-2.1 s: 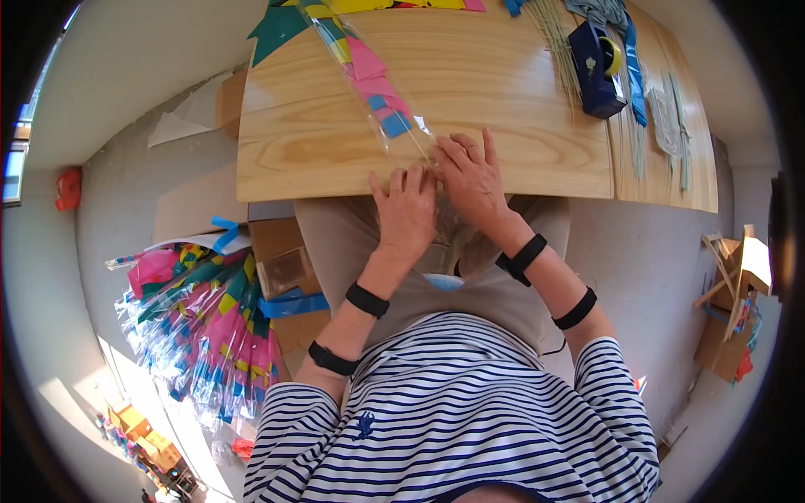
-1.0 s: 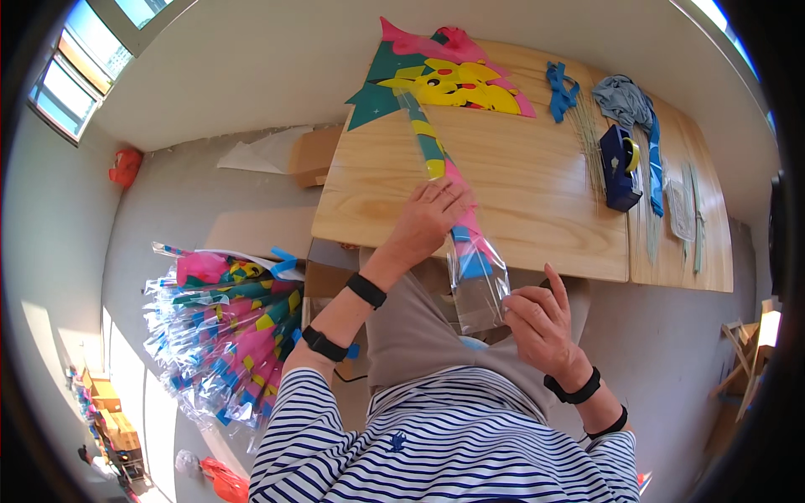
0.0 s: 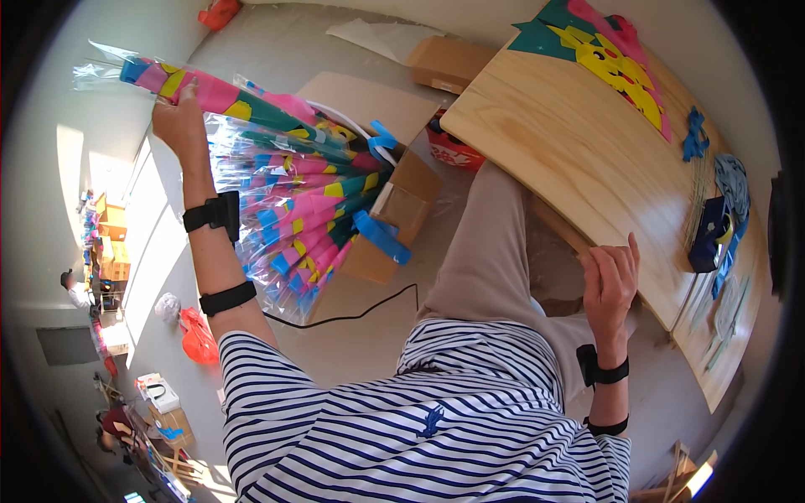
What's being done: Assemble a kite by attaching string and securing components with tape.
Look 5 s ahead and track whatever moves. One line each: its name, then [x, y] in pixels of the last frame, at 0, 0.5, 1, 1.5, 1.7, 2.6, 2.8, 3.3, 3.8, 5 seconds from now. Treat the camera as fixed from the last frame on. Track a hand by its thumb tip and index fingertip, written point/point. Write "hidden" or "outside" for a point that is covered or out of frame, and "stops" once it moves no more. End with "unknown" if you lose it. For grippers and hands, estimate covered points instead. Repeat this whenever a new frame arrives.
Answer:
rolled kite in clear plastic sleeve: [220, 98] [308, 126] [313, 122] [313, 122] [313, 122] [313, 122] [313, 122] hidden hidden hidden
Pikachu kite sheet: [604, 60] [604, 60] [604, 60] [604, 60] [604, 60] [588, 139] [576, 152] [576, 196] stops
left hand: [193, 80]/[185, 84] [294, 122]/[288, 133] [257, 128]/[243, 144] [459, 71]/[458, 50] [520, 89]/[519, 63] [488, 199]/[500, 177] [494, 159]/[498, 132] [559, 139]/[549, 105] [567, 141]/[566, 128] [601, 134]/[599, 113]
right hand: [591, 258]/[594, 253] [575, 258]/[577, 254] [591, 239]/[607, 214] [598, 241]/[616, 216] [615, 246]/[634, 223] [598, 212]/[620, 186] [567, 213]/[585, 184] [570, 273]/[591, 238] [567, 273]/[590, 236] [605, 229]/[616, 219]

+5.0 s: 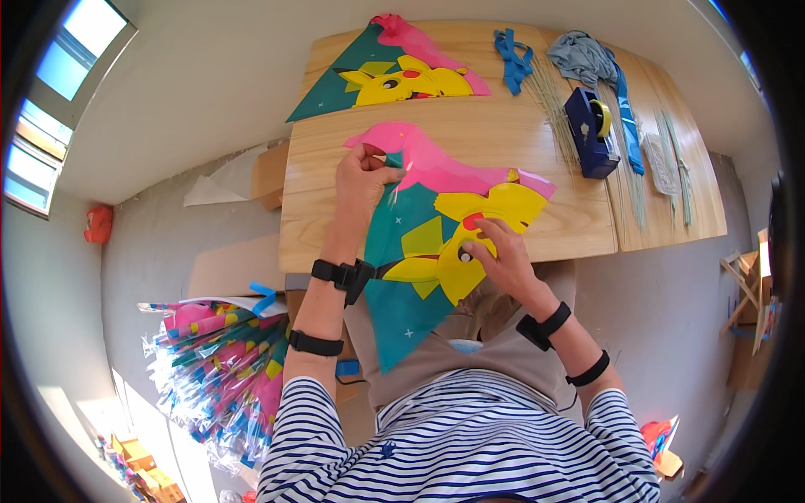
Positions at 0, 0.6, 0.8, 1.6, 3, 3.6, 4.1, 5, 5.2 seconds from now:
Pikachu kite sheet: [438, 226] [449, 234] [440, 222] [452, 196] [438, 160] [475, 191] [477, 197] [445, 156] [448, 155]
left hand: [402, 172]/[388, 152] [443, 180]/[435, 170] [366, 135]/[356, 131] [294, 145]/[283, 145] [345, 49]/[344, 36] [455, 199]/[456, 173] [432, 136]/[408, 124] [374, 75]/[374, 65] [381, 84]/[378, 66]
right hand: [468, 248]/[475, 226] [476, 187]/[473, 193] [538, 202]/[530, 205] [607, 256]/[602, 264] [500, 283]/[508, 250] [469, 266]/[476, 232] [467, 270]/[475, 234] [464, 273]/[473, 238] [462, 275]/[474, 238]

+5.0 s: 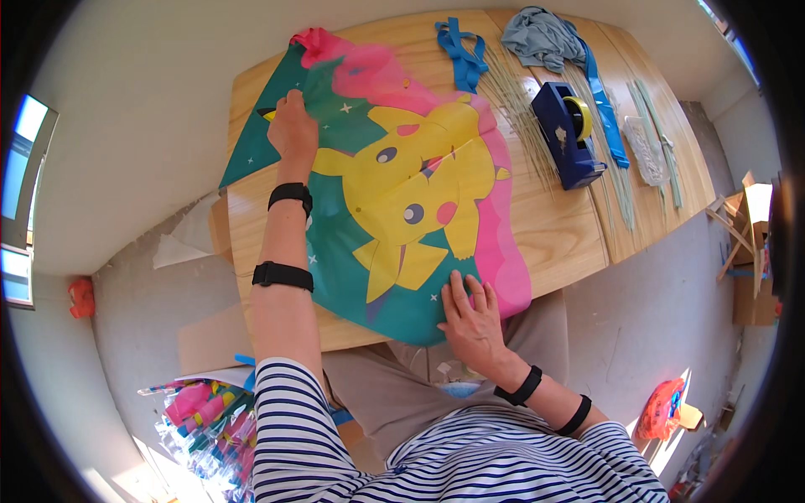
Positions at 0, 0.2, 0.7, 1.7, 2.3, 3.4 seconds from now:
Pikachu kite sheet: [402, 186] [406, 186] [410, 197] [427, 257] [432, 280] [434, 286]
left hand: [302, 113]/[300, 102] [311, 126]/[304, 104] [433, 297]/[421, 257] [430, 363]/[434, 324] [426, 351]/[402, 311] [422, 361]/[404, 320]
right hand: [445, 325]/[449, 288] [443, 326]/[449, 287] [429, 341]/[437, 303] [485, 348]/[486, 319] [452, 336]/[451, 302] [477, 319]/[486, 285]

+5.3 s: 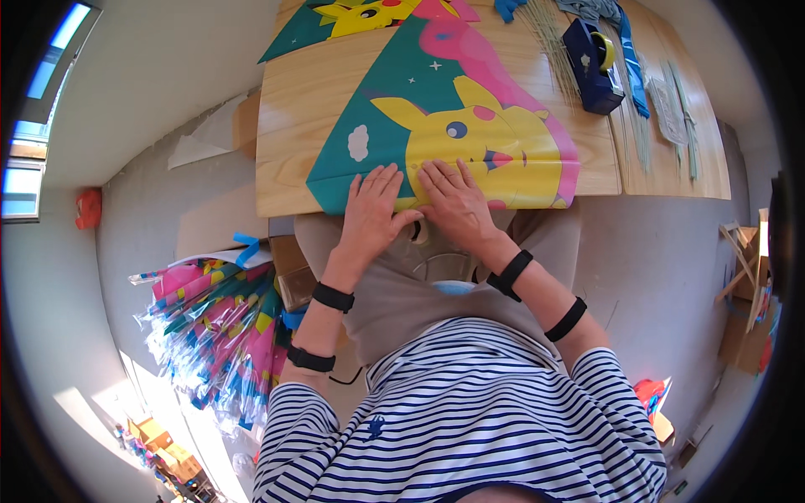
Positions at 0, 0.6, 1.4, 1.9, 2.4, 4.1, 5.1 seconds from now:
left hand: [417, 216]/[399, 173] [412, 226]/[394, 176] [417, 225]/[399, 175] [392, 221]/[372, 179] [366, 217]/[331, 180] [432, 240]/[415, 182] [404, 223]/[397, 184]
right hand: [422, 209]/[424, 172] [477, 199]/[491, 167] [535, 176]/[552, 151] [447, 206]/[450, 168] [445, 204]/[449, 168] [450, 212]/[459, 172] [452, 221]/[457, 178]

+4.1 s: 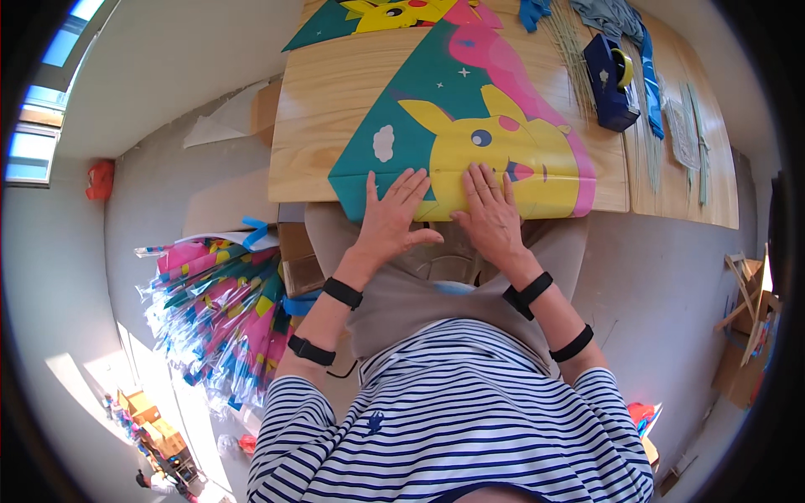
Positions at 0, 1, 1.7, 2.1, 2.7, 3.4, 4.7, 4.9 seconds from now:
thin kite rod: hidden hidden hidden hidden [646, 118] [642, 120] [475, 176] [474, 176]
left hand: [438, 239]/[425, 180] [412, 219]/[408, 181] [380, 208]/[362, 179] [399, 215]/[383, 181] [392, 211]/[377, 181] [394, 214]/[381, 182] [432, 175]/[432, 173] [426, 175]/[425, 173]
right hand: [457, 212]/[469, 173] [459, 222]/[467, 179] [450, 223]/[463, 180] [468, 215]/[487, 178] [631, 181]/[635, 182] [643, 185]/[640, 184] [541, 190]/[534, 183] [535, 187]/[532, 179]

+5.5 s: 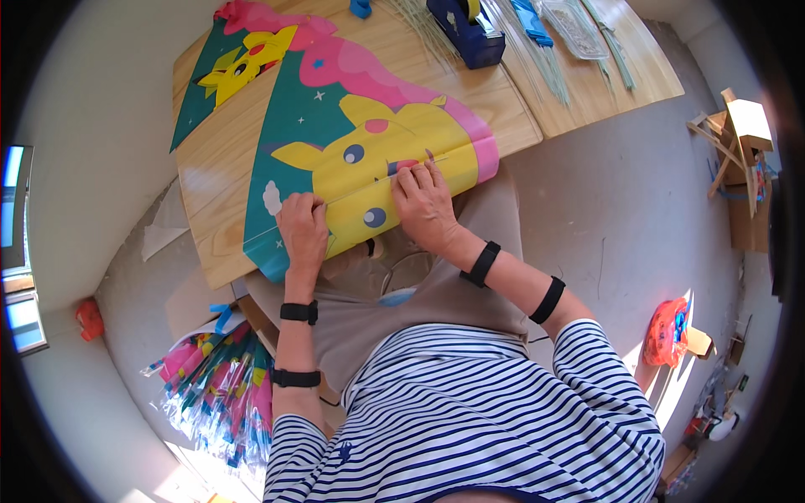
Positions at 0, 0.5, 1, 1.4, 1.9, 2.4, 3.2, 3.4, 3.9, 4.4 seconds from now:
left hand: [321, 205]/[320, 207] [319, 206]/[318, 207] [317, 207]/[316, 208] [319, 208]/[317, 209] [269, 234]/[267, 235] [323, 203]/[319, 204] [319, 204]/[318, 204] [321, 203]/[319, 204] [320, 236]/[317, 233] [330, 247]/[327, 246]
right hand: [402, 197]/[401, 178] [396, 202]/[394, 179] [396, 203]/[394, 180] [394, 206]/[392, 177] [396, 204]/[395, 179] [400, 203]/[396, 175] [398, 203]/[394, 174] [399, 201]/[397, 173] [469, 113]/[478, 108] [422, 71]/[432, 72]

